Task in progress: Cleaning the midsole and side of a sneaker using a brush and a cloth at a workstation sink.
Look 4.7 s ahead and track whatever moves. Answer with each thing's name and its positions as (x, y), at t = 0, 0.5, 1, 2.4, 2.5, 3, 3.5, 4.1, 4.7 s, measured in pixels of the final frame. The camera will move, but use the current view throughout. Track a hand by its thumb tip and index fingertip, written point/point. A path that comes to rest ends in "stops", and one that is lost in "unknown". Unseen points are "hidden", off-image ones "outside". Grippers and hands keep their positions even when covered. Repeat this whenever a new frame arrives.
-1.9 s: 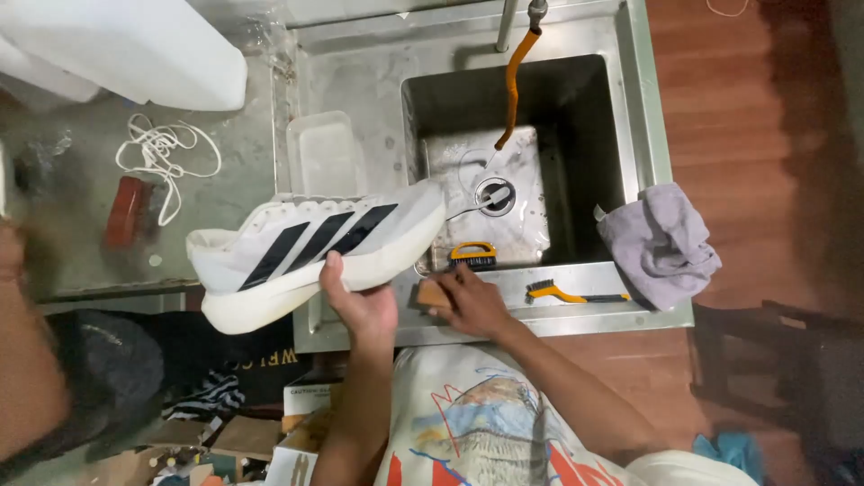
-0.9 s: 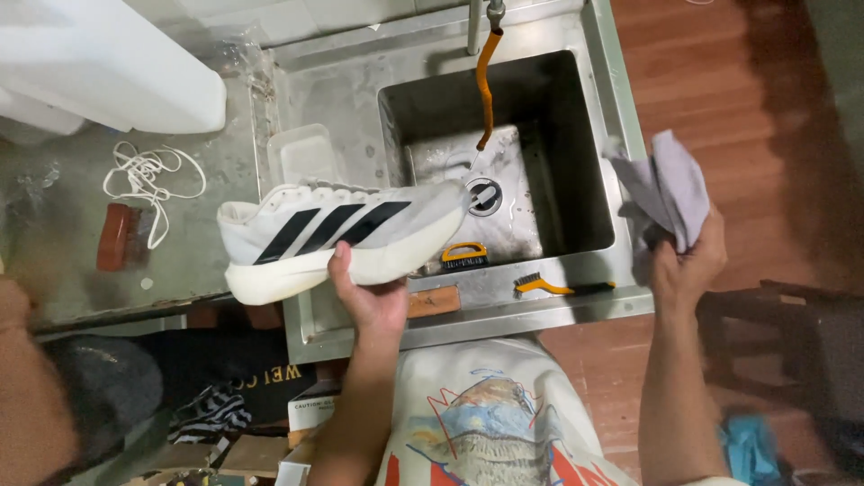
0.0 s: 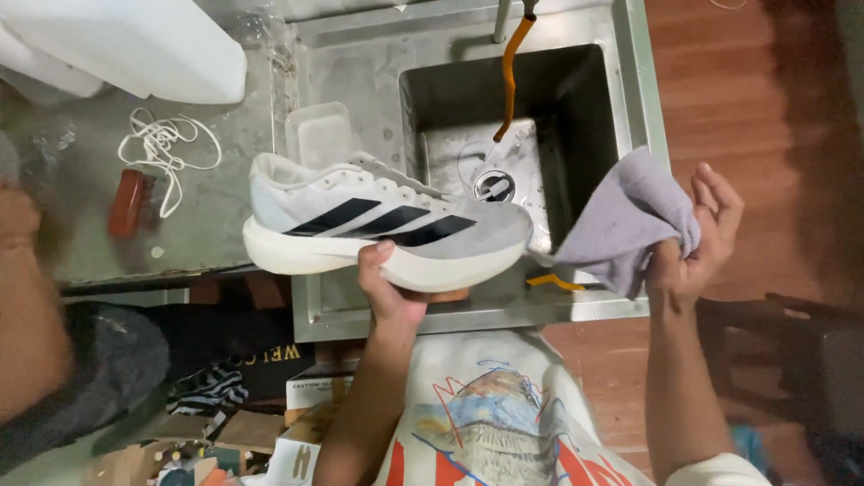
white sneaker with black stripes: (382, 227) (394, 239) (391, 231) (480, 220) (475, 220) (480, 201) (479, 216) (434, 162) (450, 160)
lavender cloth: (629, 227) (537, 252) (527, 227) (561, 171) (553, 185) (505, 230) (548, 160) (594, 233) (549, 252)
left hand: (386, 248)/(399, 238) (419, 255)/(418, 247) (414, 255)/(417, 240) (446, 285)/(462, 273) (454, 277)/(458, 262) (455, 276)/(450, 256) (472, 275)/(458, 254) (429, 228)/(432, 221) (433, 252)/(454, 245)
right hand: (675, 236)/(665, 231) (520, 276)/(549, 265) (545, 258)/(549, 239) (566, 212)/(565, 193) (532, 270)/(527, 222) (516, 261)/(525, 257) (545, 257)/(544, 218) (629, 258)/(632, 247) (582, 265)/(587, 248)

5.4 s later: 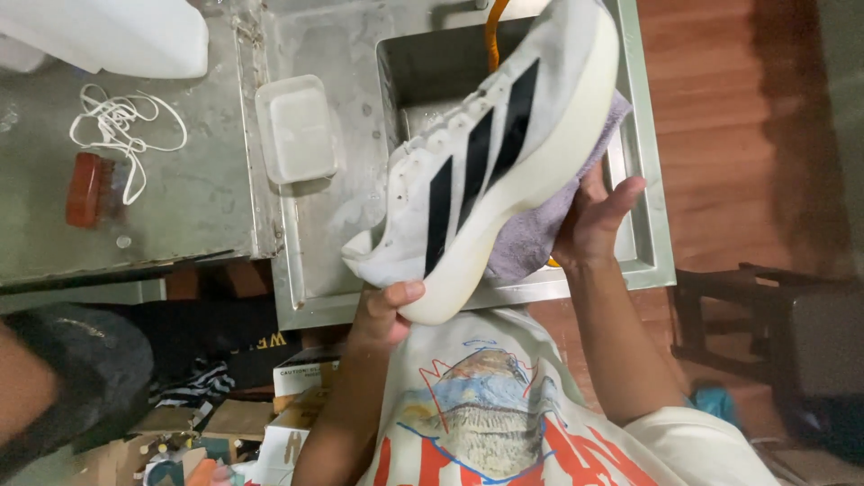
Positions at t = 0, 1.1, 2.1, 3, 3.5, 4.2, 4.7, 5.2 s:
white sneaker with black stripes: (493, 162) (470, 181) (435, 207) (436, 227) (439, 212) (448, 216) (482, 224) (460, 223)
lavender cloth: (547, 223) (478, 242) (575, 90) (636, 172) (655, 234) (639, 257) stops
long yellow and black brush: (553, 262) (553, 262) (553, 262) (553, 262) (553, 262) (565, 248) (600, 255) (596, 306)
left hand: (428, 278)/(439, 233) (379, 262)/(397, 234) (347, 275)/(340, 222) (317, 271)/(319, 211) (320, 257)/(338, 207) (325, 280)/(329, 213) (407, 302)/(411, 238) (375, 346)/(384, 263)
right hand: (648, 190)/(572, 123) (464, 300)/(443, 305) (585, 162)/(576, 148) (648, 186)/(661, 162) (612, 245)/(625, 229) (572, 239)/(574, 234) (622, 220)/(584, 157) (646, 258)/(684, 299)

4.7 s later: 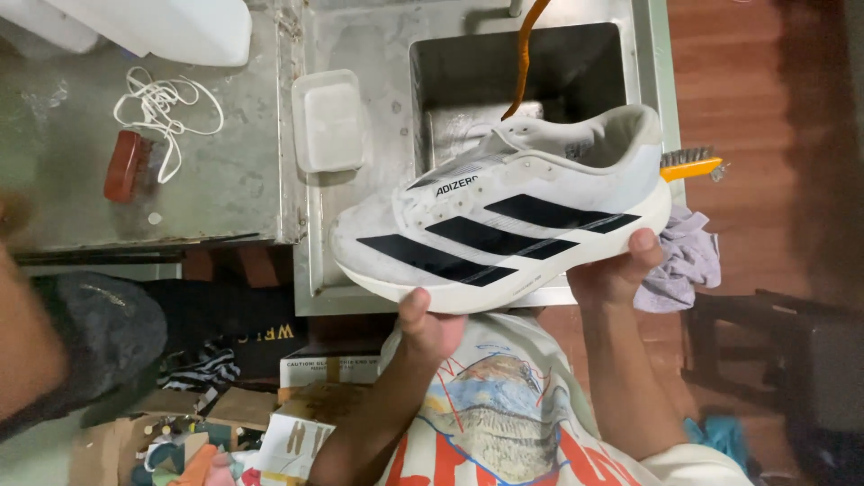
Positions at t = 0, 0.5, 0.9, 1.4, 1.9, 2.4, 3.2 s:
white sneaker with black stripes: (506, 216) (485, 214) (491, 206) (486, 206) (478, 205) (476, 199) (475, 195)
long yellow and black brush: (675, 169) (656, 259) (619, 238) (599, 224) (591, 208) (597, 193) (583, 218)
left hand: (427, 289)/(433, 229) (396, 327)/(408, 249) (430, 312)/(419, 251) (439, 295)/(446, 265) (433, 286)/(439, 280) (437, 276)/(430, 248) (448, 273)/(446, 241)
right hand: (649, 215)/(612, 155) (673, 249)/(708, 293) (601, 252)/(627, 293) (573, 235)/(607, 272) (565, 215)/(588, 250) (572, 195)/(579, 219) (556, 223)/(580, 247)

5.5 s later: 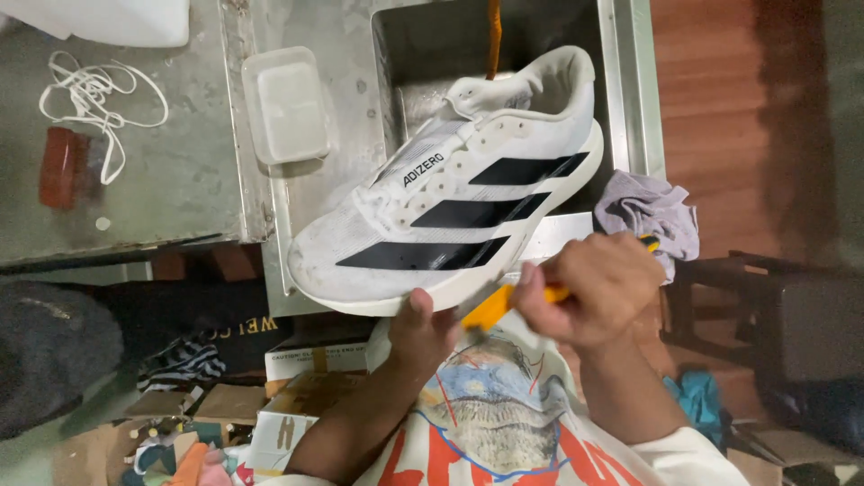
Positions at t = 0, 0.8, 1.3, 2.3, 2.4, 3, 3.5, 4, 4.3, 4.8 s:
white sneaker with black stripes: (452, 196) (368, 189) (365, 160) (415, 179) (443, 194) (509, 191) (513, 173) (498, 157) (508, 162) (508, 159)
long yellow and black brush: (553, 290) (512, 280) (533, 273) (658, 204) (601, 176) (541, 230) (627, 139) (544, 233) (544, 246) (555, 241)
left hand: (416, 306)/(446, 277) (365, 234)/(395, 199) (350, 214)/(378, 168) (365, 210)/(473, 185) (428, 204)/(510, 202) (403, 249)/(473, 228) (435, 286)/(443, 247) (415, 284)/(453, 276) (444, 284)/(465, 257) (446, 261)/(460, 229)
right hand: (537, 253)/(558, 284) (564, 244)/(512, 203) (529, 278)/(534, 282) (663, 212)/(618, 221) (637, 187)/(592, 196) (638, 143)/(563, 122) (656, 133)/(602, 121) (553, 226)/(557, 258) (555, 220)/(583, 267) (552, 212)/(585, 247)

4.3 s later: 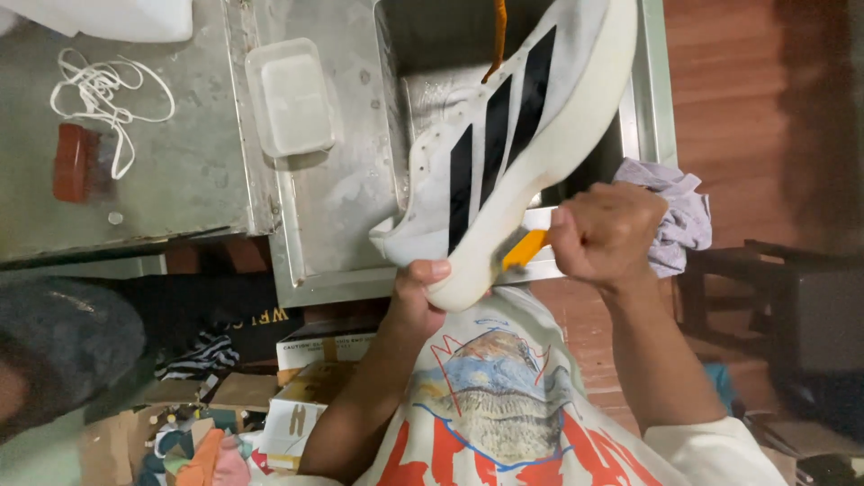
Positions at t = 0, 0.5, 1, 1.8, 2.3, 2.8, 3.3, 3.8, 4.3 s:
white sneaker with black stripes: (510, 151) (509, 149) (506, 141) (467, 133) (454, 136) (348, 166) (261, 226) (274, 216) (348, 163)
long yellow and black brush: (547, 238) (558, 231) (562, 210) (524, 213) (520, 212) (452, 98) (320, 75) (352, 111) (408, 174)
left hand: (447, 276)/(468, 249) (448, 254)/(462, 221) (450, 245)/(450, 211) (448, 209)/(428, 189) (436, 212)/(421, 197) (360, 278)/(377, 251) (297, 324)/(321, 303) (302, 311)/(326, 301) (354, 260)/(383, 245)
right hand: (558, 211)/(587, 258) (555, 203)/(589, 238) (551, 191)/(584, 225) (506, 191)/(542, 211) (489, 206)/(524, 225) (461, 98)/(457, 102) (342, 95)/(336, 84) (333, 129)/(329, 120) (425, 167)/(402, 156)

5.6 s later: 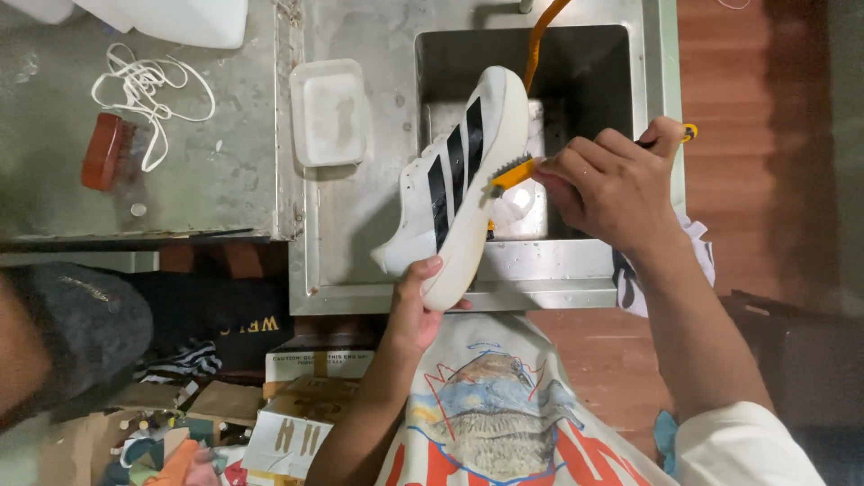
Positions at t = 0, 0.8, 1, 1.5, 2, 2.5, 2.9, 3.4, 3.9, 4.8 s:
white sneaker with black stripes: (459, 186) (464, 185) (463, 184) (474, 190) (478, 183) (478, 188) (476, 187) (486, 188) (491, 182) (473, 173)
long yellow and black brush: (567, 159) (544, 203) (513, 254) (529, 225) (531, 223) (538, 227) (511, 263) (533, 249) (532, 247) (534, 231)
left hand: (438, 254)/(456, 261) (434, 263)/(455, 265) (446, 251)/(442, 237) (461, 251)/(427, 227) (463, 255)/(429, 225) (464, 257)/(430, 228) (462, 251)/(429, 224) (415, 241)/(455, 254) (421, 235)/(460, 249) (433, 247)/(460, 251)
right hand: (542, 161)/(552, 174) (509, 218)/(521, 210) (486, 257)/(498, 251) (494, 239)/(506, 232) (494, 235)/(507, 232) (492, 247)/(505, 246) (478, 269)/(491, 267) (505, 246)/(517, 243) (507, 247)/(519, 245) (508, 235)/(516, 235)

